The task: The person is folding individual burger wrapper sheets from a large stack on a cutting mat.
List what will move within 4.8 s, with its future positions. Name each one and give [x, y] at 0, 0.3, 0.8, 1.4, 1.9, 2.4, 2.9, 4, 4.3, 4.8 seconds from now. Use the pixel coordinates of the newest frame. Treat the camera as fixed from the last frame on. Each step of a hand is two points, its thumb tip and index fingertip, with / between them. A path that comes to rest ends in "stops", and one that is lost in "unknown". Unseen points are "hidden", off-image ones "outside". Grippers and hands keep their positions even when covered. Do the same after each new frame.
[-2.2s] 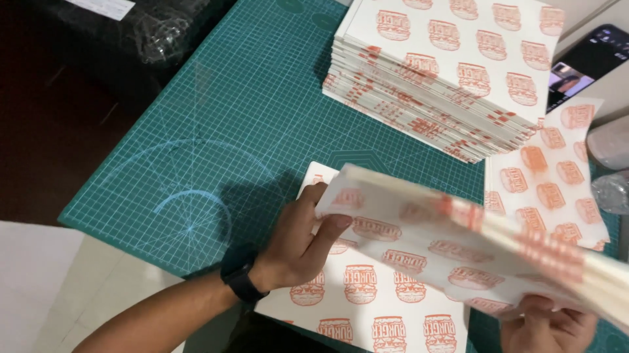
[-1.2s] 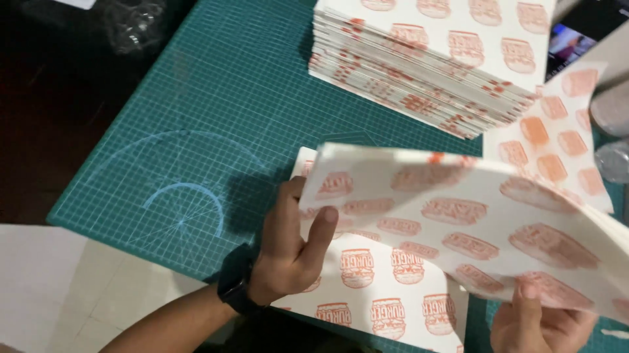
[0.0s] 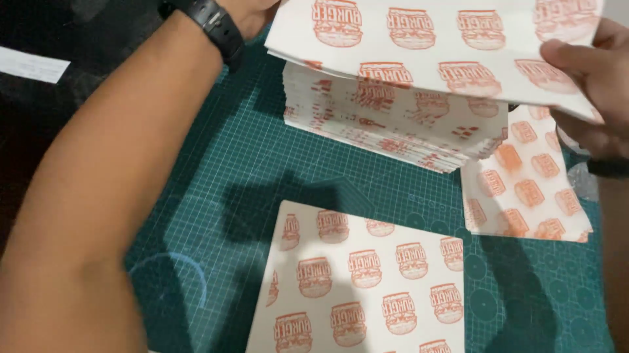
bundle of burger wrapper sheets: [432, 34] [420, 35] [407, 41] [407, 45] [407, 45] [405, 47] [405, 49] [398, 60] [401, 61] [401, 67]
left hand: [311, 41]/[300, 35] [314, 26]/[305, 13] [298, 37]/[291, 15] [299, 85]/[289, 51] [299, 83]/[288, 49] [300, 82]/[289, 49] [306, 82]/[293, 50] [309, 75]/[301, 67] [310, 75]/[301, 68] [311, 74]/[298, 44]
right hand: [549, 47]/[559, 36] [504, 53]/[505, 45] [487, 65]/[488, 56] [489, 68]/[490, 62] [488, 68]/[486, 58] [488, 68]/[489, 59] [492, 68]/[492, 61] [554, 80]/[559, 83] [467, 130]/[490, 114] [471, 124]/[505, 103]

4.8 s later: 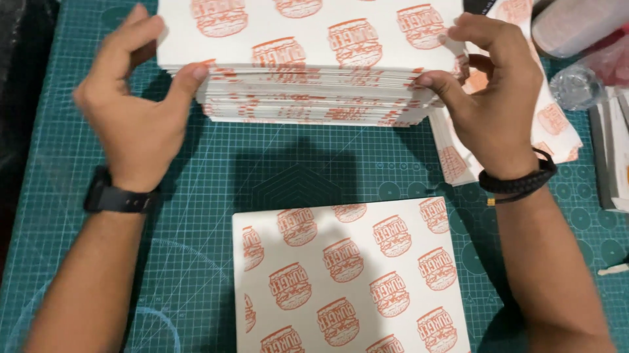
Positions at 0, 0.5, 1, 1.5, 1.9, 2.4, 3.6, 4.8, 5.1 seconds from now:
bundle of burger wrapper sheets: [310, 18] [318, 19] [320, 21] [317, 20] [317, 15] [319, 13] [326, 17] [322, 13] [327, 15]
left hand: [202, 58]/[161, 25] [190, 60]/[163, 41] [185, 61]/[157, 42] [183, 63]/[156, 43] [185, 65]/[158, 43] [185, 64]/[158, 43] [200, 63]/[173, 37] [200, 59]/[166, 31] [200, 58]/[165, 29]
right hand: [419, 68]/[455, 30] [486, 39]/[491, 21] [482, 46]/[480, 51] [469, 55]/[476, 48] [465, 55]/[480, 46] [459, 62]/[482, 43] [468, 57]/[493, 39] [476, 37]/[493, 33] [418, 70]/[459, 41]

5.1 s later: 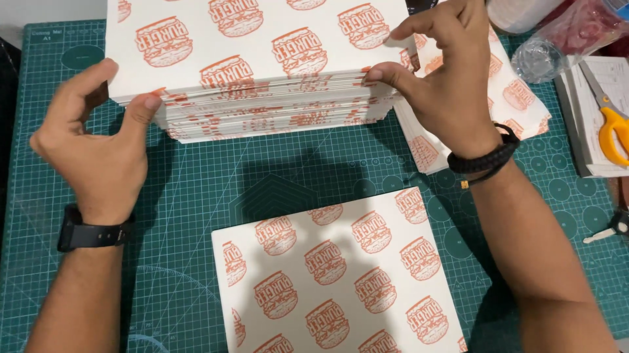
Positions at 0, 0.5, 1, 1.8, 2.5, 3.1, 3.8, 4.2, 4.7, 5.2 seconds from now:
bundle of burger wrapper sheets: [260, 31] [259, 31] [260, 30] [259, 30] [274, 22] [270, 22] [255, 5] stops
left hand: [152, 88]/[111, 66] [154, 84]/[118, 78] [154, 83]/[139, 91] [154, 85]/[136, 97] [140, 93]/[135, 90] [161, 100]/[120, 80] [136, 180]/[155, 176] [348, 238]/[352, 207] [336, 228]/[335, 201] [334, 231]/[338, 210]
right hand: [362, 70]/[396, 37] [357, 66]/[390, 42] [358, 62]/[384, 59] [360, 62]/[382, 57] [369, 60]/[392, 57] [372, 60]/[399, 51] outside [432, 28]/[434, 3] [420, 30]/outside [419, 30]/outside

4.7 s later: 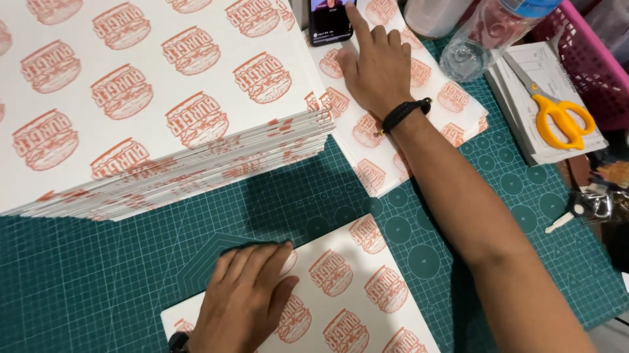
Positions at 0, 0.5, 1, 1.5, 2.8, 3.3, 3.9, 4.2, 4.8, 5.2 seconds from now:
thin stack of burger wrapper sheets: [307, 306] [307, 306] [307, 306] [307, 306] [307, 306] [307, 306] [307, 306] [307, 306] [305, 334] [304, 333]
left hand: [294, 277]/[289, 247] [292, 280]/[293, 256] [291, 279]/[293, 257] [294, 277]/[292, 259] [296, 277]/[296, 261] [292, 280]/[298, 262] [288, 299]/[301, 269] [338, 264]/[338, 247] [329, 252]/[329, 259] [323, 248]/[326, 259]
right hand: [345, 53]/[352, 7] [344, 53]/[349, 10] [346, 54]/[349, 22] [346, 54]/[348, 26] [345, 55]/[349, 16] [351, 46]/[356, 35] [378, 228]/[372, 213] [385, 246]/[391, 210] [389, 237]/[392, 206] [377, 243]/[384, 206]

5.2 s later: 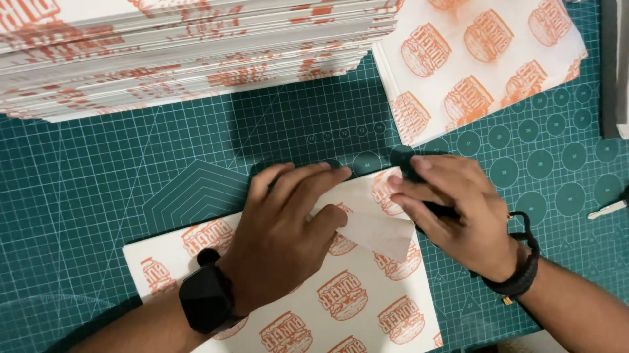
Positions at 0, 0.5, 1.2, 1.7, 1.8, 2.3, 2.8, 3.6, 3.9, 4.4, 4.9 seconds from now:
thin stack of burger wrapper sheets: [290, 286] [290, 285] [289, 283] [291, 280] stops
left hand: [333, 207]/[334, 221] [340, 209]/[342, 218] [333, 215]/[348, 225] [332, 216]/[347, 226] [332, 216]/[344, 227] [343, 218]/[347, 227] [339, 215]/[343, 225] [334, 213]/[343, 225] [330, 214]/[342, 225] [334, 217]/[343, 227] [335, 218]/[344, 227]
right hand: [395, 206]/[421, 166] [395, 204]/[417, 179] [397, 198]/[408, 169] [401, 196]/[402, 177] [411, 212]/[408, 194] [425, 220]/[420, 200] [420, 207]/[420, 182] [414, 214]/[415, 193] [401, 206]/[401, 189] [406, 216]/[411, 196] [403, 212]/[414, 194]

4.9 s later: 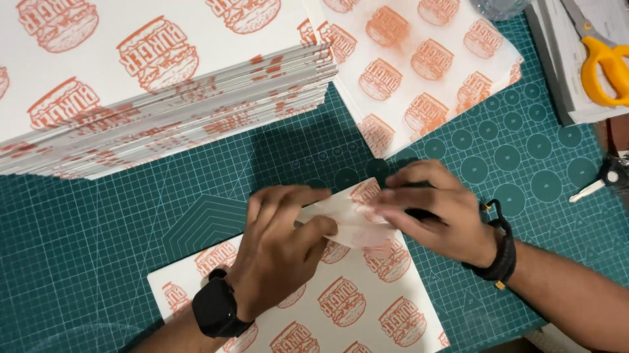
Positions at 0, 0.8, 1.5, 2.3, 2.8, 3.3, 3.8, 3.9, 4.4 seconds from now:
right hand: [381, 214]/[385, 195] [378, 205]/[381, 179] [379, 205]/[382, 183] [393, 215]/[390, 202] [389, 216]/[392, 203] [381, 214]/[384, 201] [381, 221]/[388, 207] [382, 210]/[390, 198] [385, 205]/[387, 183]

